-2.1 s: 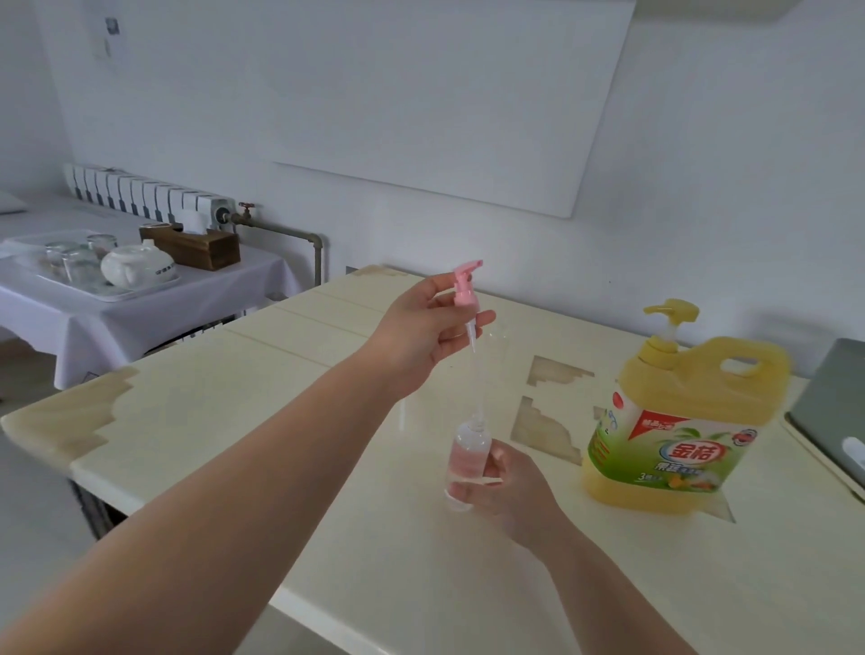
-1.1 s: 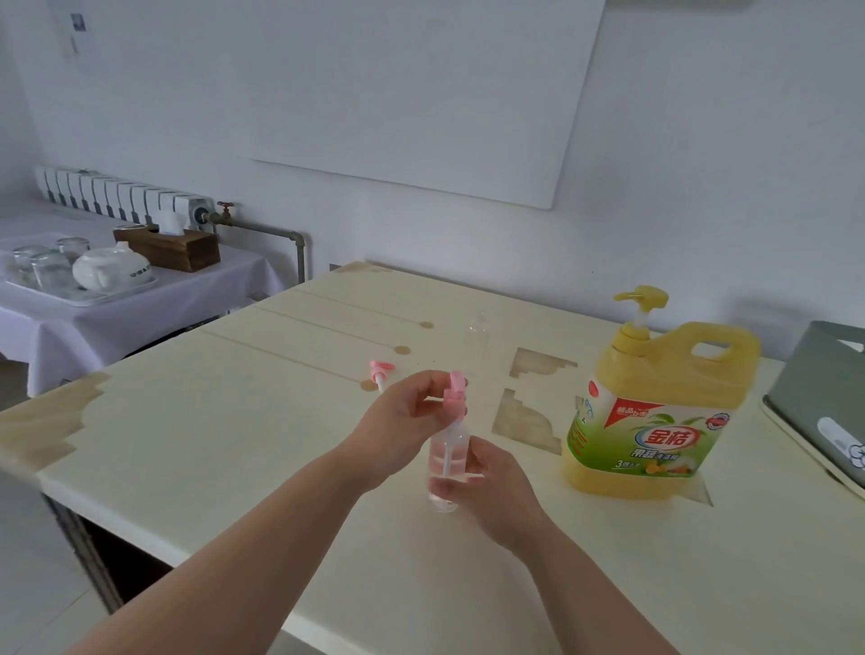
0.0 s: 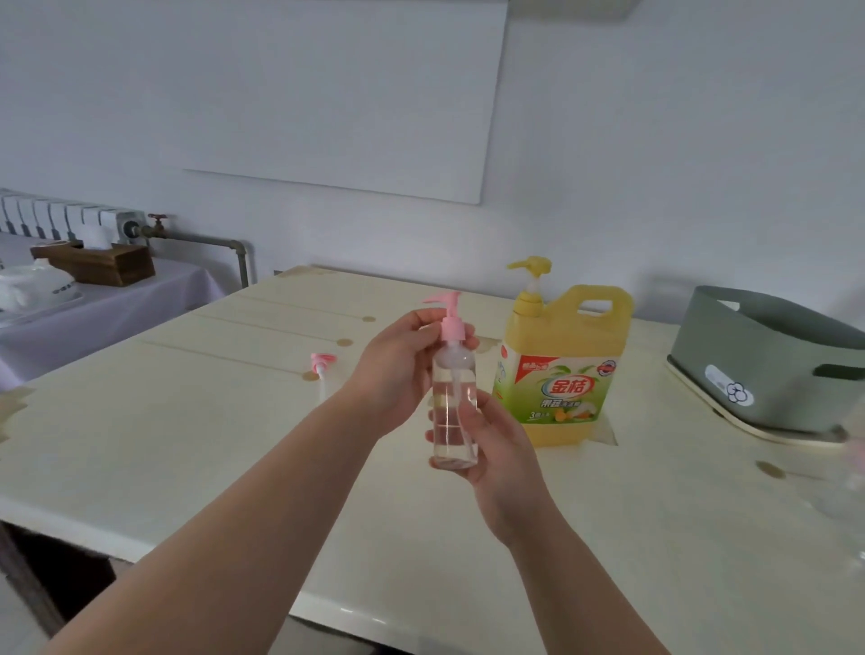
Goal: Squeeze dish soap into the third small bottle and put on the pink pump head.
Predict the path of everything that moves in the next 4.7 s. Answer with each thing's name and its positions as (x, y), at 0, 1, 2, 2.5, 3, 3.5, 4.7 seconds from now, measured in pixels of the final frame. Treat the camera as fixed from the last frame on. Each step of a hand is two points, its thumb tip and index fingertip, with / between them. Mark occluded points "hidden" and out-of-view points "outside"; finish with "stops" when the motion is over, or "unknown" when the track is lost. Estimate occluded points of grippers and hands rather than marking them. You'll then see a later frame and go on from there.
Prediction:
small clear plastic bottle: (454, 406) (553, 426) (551, 442) (564, 436) (578, 438) (605, 455) outside
pink pump head with tube: (450, 317) (557, 321) (557, 337) (554, 341) (568, 337) (590, 349) outside
left hand: (440, 322)/(460, 320) (562, 330)/(564, 338) (556, 340)/(551, 320) (578, 335)/(587, 370) (581, 344)/(611, 392) (606, 362)/(621, 400) outside
right hand: (458, 401)/(439, 394) (562, 419)/(535, 406) (564, 433)/(537, 419) (547, 431)/(554, 397) (574, 430)/(544, 427) (600, 438)/(570, 440) outside

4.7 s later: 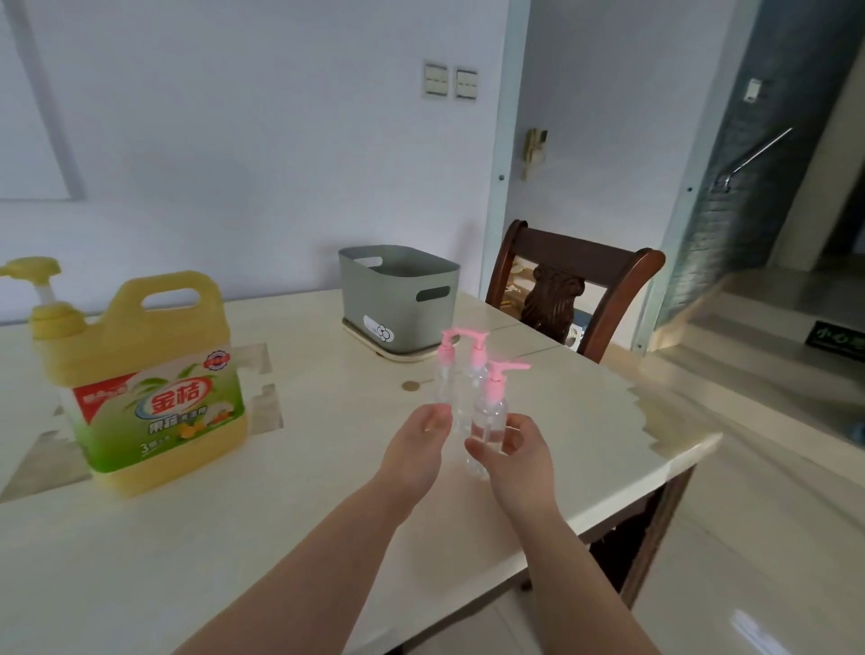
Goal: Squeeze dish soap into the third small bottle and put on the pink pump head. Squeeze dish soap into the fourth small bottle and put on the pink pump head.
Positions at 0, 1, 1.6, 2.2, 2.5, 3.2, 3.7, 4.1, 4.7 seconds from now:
small clear plastic bottle: (487, 435) (463, 458) hidden hidden hidden hidden hidden hidden hidden
pink pump head with tube: (497, 380) (480, 389) stops
large yellow dish soap jug with pump: (151, 392) (151, 392) (151, 392) (151, 392) (151, 392) (151, 392) (157, 401) (145, 418) (108, 459)
left hand: (448, 410)/(454, 408) (12, 551)/(22, 501) outside outside outside outside outside outside outside
right hand: (465, 440)/(488, 425) (129, 518)/(125, 472) outside outside outside (53, 267)/(20, 233) (47, 291)/(21, 255) (66, 265)/(44, 258) outside

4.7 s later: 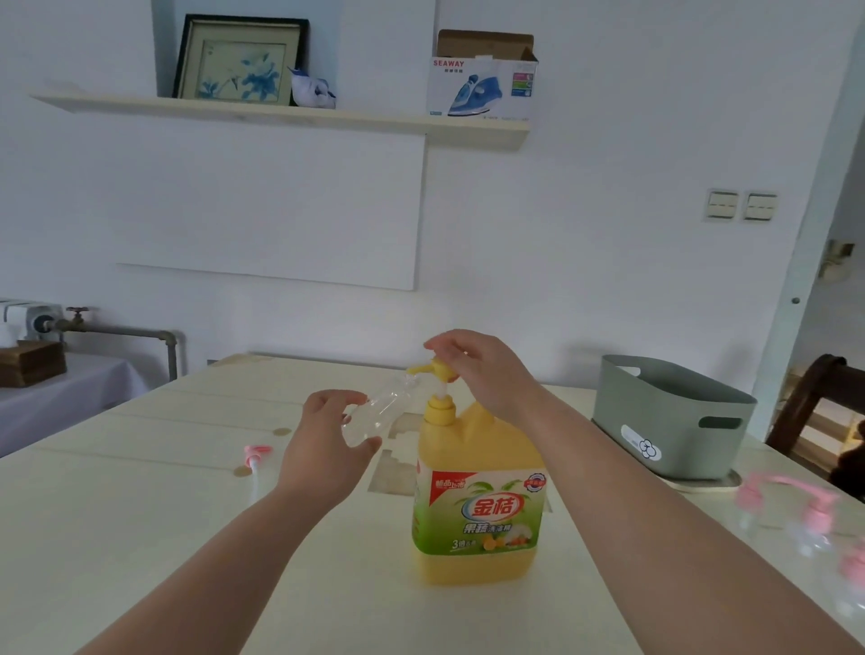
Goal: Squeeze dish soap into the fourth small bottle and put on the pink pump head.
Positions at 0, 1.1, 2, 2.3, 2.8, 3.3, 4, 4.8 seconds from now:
small clear plastic bottle: (380, 409) (362, 402) (373, 408) (368, 413) (374, 410) (371, 417) (370, 414) (368, 410)
left hand: (377, 432)/(367, 395) (345, 397)/(338, 399) (352, 430)/(330, 411) (348, 439)/(325, 415) (355, 440)/(334, 415) (355, 446)/(332, 422) (351, 447)/(333, 421) (347, 444)/(336, 407)
right hand: (435, 339)/(422, 351) (437, 343)/(432, 369) (441, 346)/(433, 361) (445, 359)/(446, 380) (446, 350)/(447, 373) stops

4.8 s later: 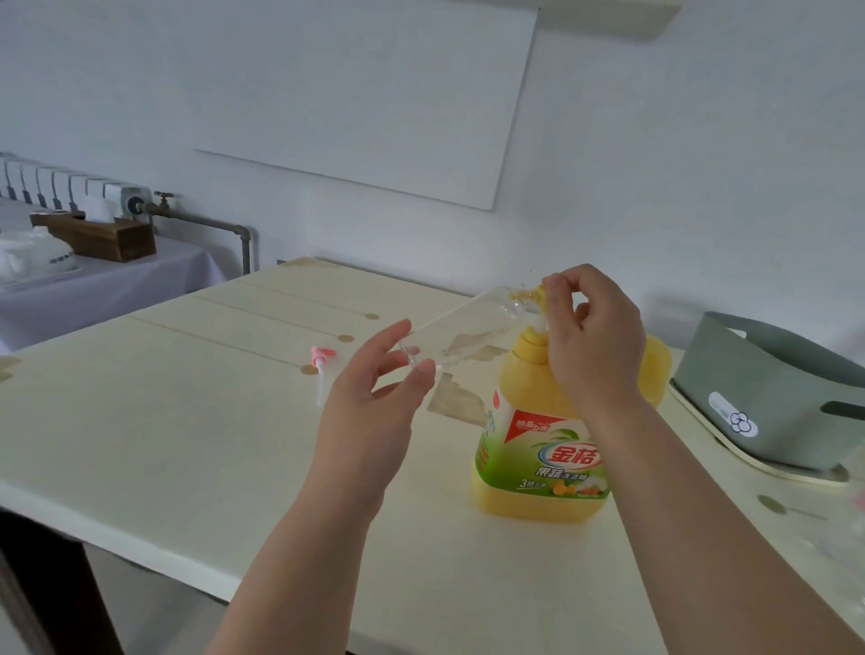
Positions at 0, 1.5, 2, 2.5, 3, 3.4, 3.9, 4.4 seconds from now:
left hand: (430, 362)/(423, 320) (415, 348)/(415, 325) (418, 348)/(425, 336) (423, 348)/(435, 339) (423, 346)/(439, 343) (422, 345)/(422, 316) (435, 367)/(409, 317) (425, 344)/(423, 331)

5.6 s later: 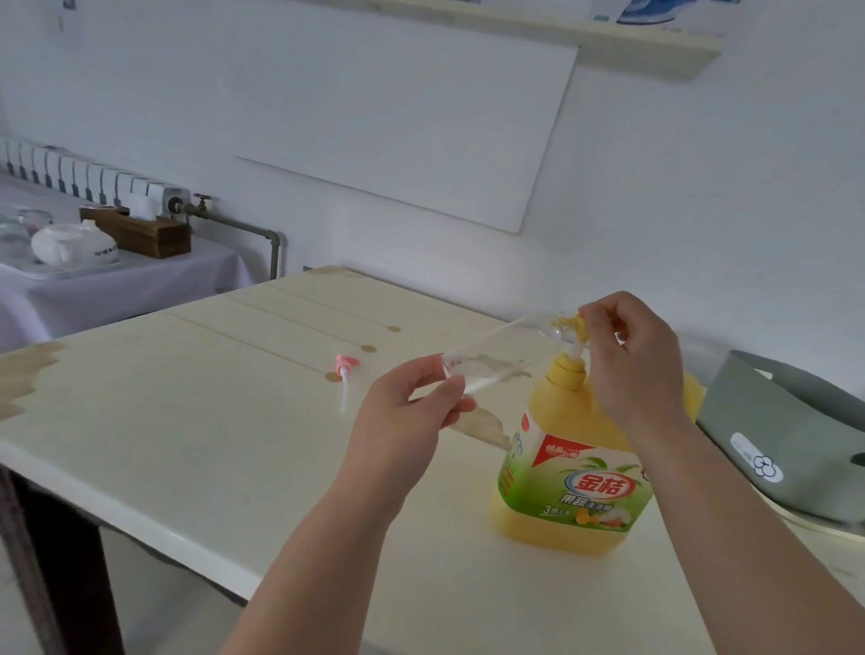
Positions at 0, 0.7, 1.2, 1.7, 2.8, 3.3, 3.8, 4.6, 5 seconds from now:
left hand: (463, 378)/(471, 365) (444, 355)/(463, 359) (458, 363)/(470, 353) (454, 356)/(467, 348) (466, 371)/(451, 338) (480, 383)/(469, 348) (461, 364)/(462, 352) (457, 346)/(472, 336) (478, 382)/(456, 337)
right hand: (591, 306)/(581, 325) (591, 308)/(583, 331) (590, 304)/(580, 320) (585, 313)/(584, 342) (587, 315)/(589, 346) (593, 307)/(589, 332) (598, 309)/(588, 329) (595, 311)/(592, 332) (592, 318)/(588, 343)

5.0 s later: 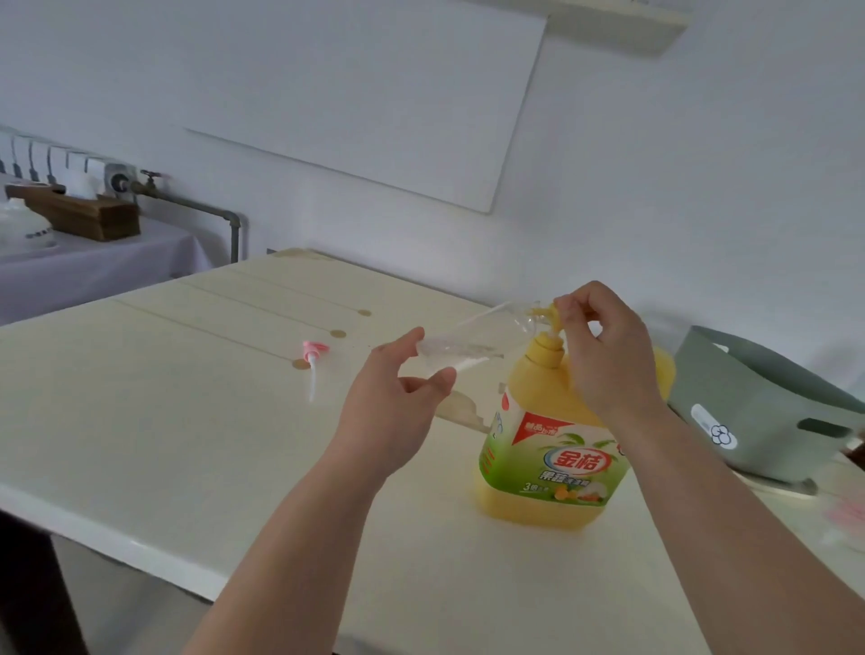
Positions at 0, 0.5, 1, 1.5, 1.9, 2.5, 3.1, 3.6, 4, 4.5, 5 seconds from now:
left hand: (449, 365)/(426, 319) (444, 352)/(436, 335) (445, 354)/(446, 335) (441, 344)/(442, 325) (456, 346)/(447, 318) (447, 358)/(448, 341) (452, 365)/(438, 325) (447, 345)/(448, 344) (448, 353)/(454, 333) (456, 365)/(442, 321) (453, 350)/(450, 331)
right hand: (563, 297)/(559, 322) (567, 299)/(562, 325) (573, 291)/(565, 316) (573, 283)/(565, 308) (567, 299)/(564, 325) (569, 301)/(567, 326) (573, 295)/(571, 329) (572, 282)/(571, 316) (572, 292)/(568, 324) (569, 295)/(576, 330) (576, 286)/(585, 323)

